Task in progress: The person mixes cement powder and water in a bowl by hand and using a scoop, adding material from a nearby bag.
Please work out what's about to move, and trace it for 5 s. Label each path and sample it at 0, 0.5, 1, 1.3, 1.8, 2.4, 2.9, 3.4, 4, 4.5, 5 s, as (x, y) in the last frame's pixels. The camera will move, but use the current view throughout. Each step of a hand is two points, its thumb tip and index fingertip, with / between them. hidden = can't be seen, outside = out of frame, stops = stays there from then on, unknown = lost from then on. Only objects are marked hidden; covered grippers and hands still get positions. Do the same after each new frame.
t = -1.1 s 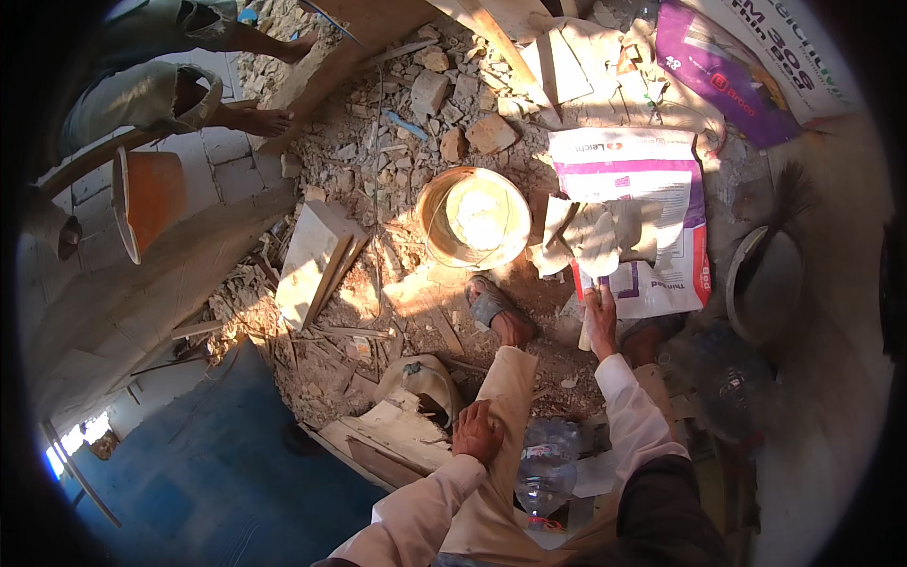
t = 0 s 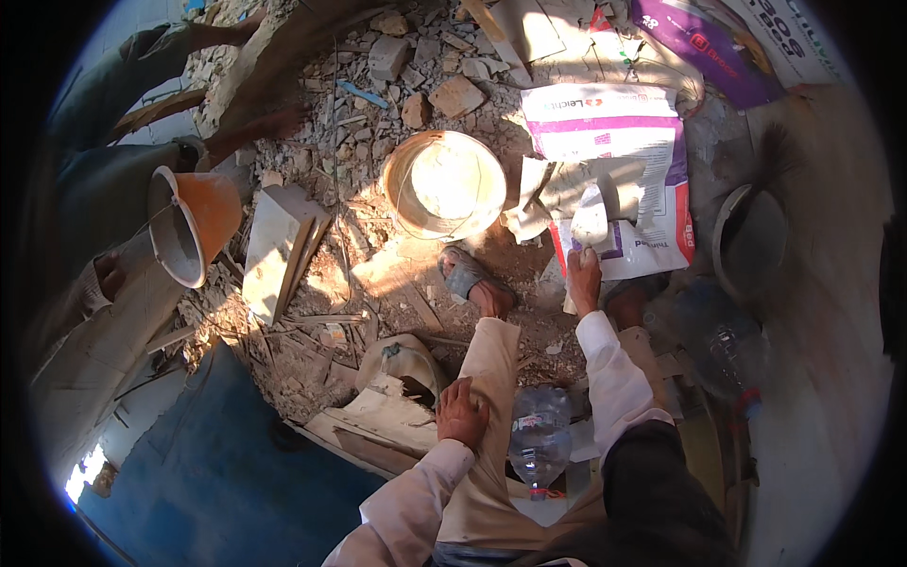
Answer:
metal trowel with wooden handle: (588, 232) (609, 226) (568, 210) (565, 212) (528, 231) (470, 200) (466, 215) (539, 267) (615, 217) (572, 199) (514, 244)
mortar-coated orange mixing bucket: (445, 186) (445, 186) (445, 186) (445, 186) (445, 186) (445, 186) (445, 186) (436, 186) (421, 222) (424, 225) (413, 233)
left hand: (485, 404)/(472, 381) (480, 407)/(469, 385) (480, 408)/(468, 384) (480, 408)/(467, 383) (477, 396)/(465, 372) (480, 396)/(465, 369) (468, 382)/(448, 357) (413, 204)/(430, 216) (374, 244)/(383, 260) (385, 257)/(390, 273) (398, 266)/(403, 273)
right hand: (571, 250)/(579, 253) (600, 236)/(603, 241) (552, 221)/(559, 222) (563, 229)/(574, 223) (525, 256)/(538, 240) (473, 232)/(479, 218) (463, 231)/(468, 237) (536, 291)/(539, 292) (602, 232)/(604, 237) (570, 207)/(568, 209) (529, 275)/(536, 267)

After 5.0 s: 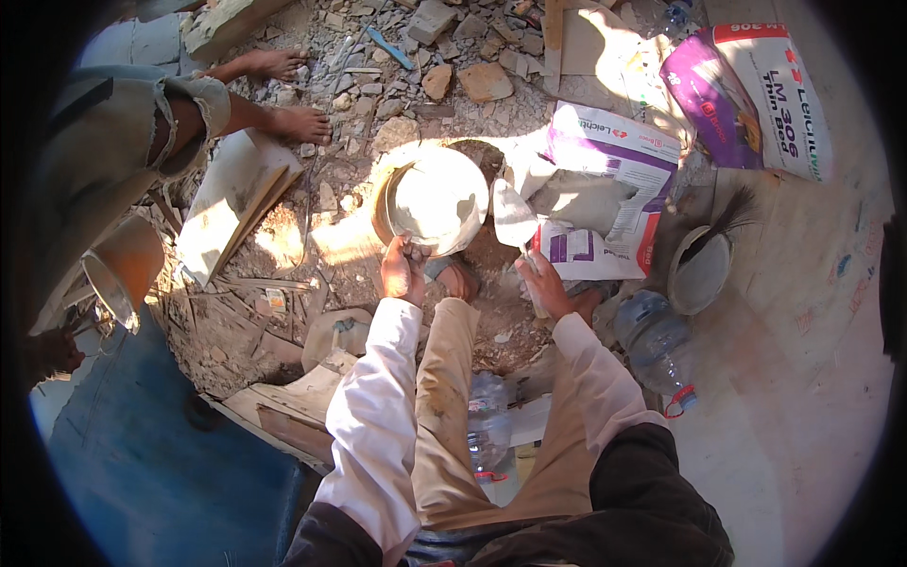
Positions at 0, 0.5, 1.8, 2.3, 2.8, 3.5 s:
metal trowel with wooden handle: (517, 231) (459, 202) (591, 211) (496, 230) (393, 227) (403, 298)
mortar-coated orange mixing bucket: (431, 200) (441, 195) (451, 196) (431, 210) (386, 216) (395, 252)
left hand: (406, 231)/(411, 240) (420, 230)/(422, 235) (411, 227)/(420, 234) (421, 238)/(427, 242) (402, 243)/(408, 241) (426, 315)/(421, 307)
right hand: (528, 263)/(532, 257) (463, 234)/(468, 219) (582, 222)/(575, 221) (494, 271)/(506, 254) (402, 293)/(405, 250) outside

